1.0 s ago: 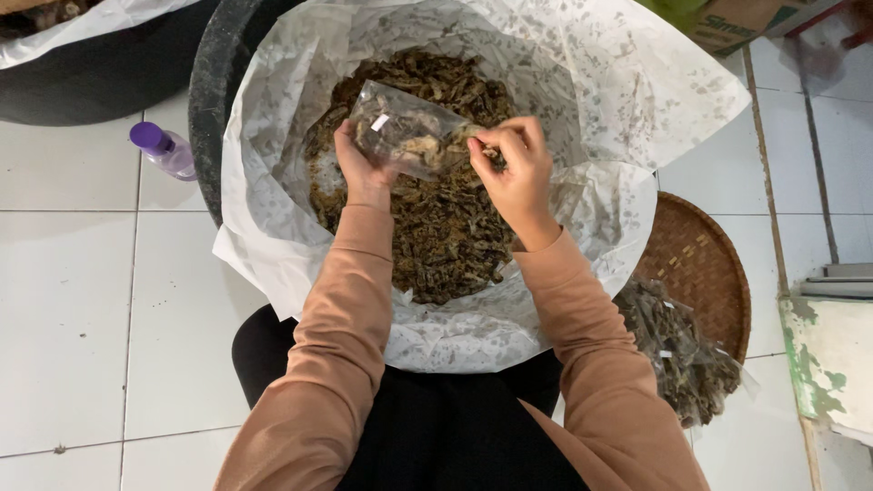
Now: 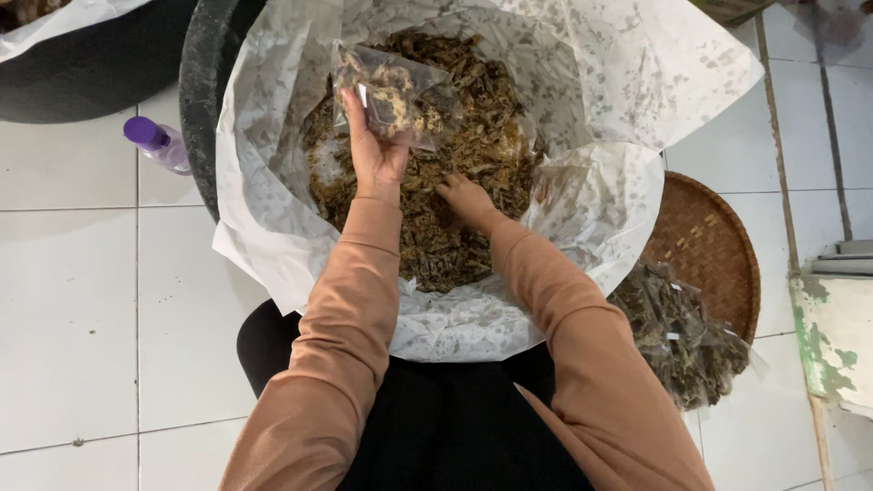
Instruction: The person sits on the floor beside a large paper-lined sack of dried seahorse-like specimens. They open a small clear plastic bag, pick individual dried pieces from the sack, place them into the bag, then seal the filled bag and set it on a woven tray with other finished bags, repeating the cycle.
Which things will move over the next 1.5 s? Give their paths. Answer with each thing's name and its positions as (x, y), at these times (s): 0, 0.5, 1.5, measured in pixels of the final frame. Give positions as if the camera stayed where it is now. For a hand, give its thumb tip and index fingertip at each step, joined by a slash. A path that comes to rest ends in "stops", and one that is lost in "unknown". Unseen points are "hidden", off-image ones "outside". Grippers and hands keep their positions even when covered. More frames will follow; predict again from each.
small clear plastic bag of dried pieces: (390, 98) (452, 118) (679, 307)
dried brown piece: (442, 179) (506, 149) hidden
left hand: (341, 97)/(367, 83) (392, 107)/(425, 95) (566, 364)/(584, 337)
right hand: (456, 206)/(432, 177) (530, 173)/(538, 168) (666, 298)/(701, 279)

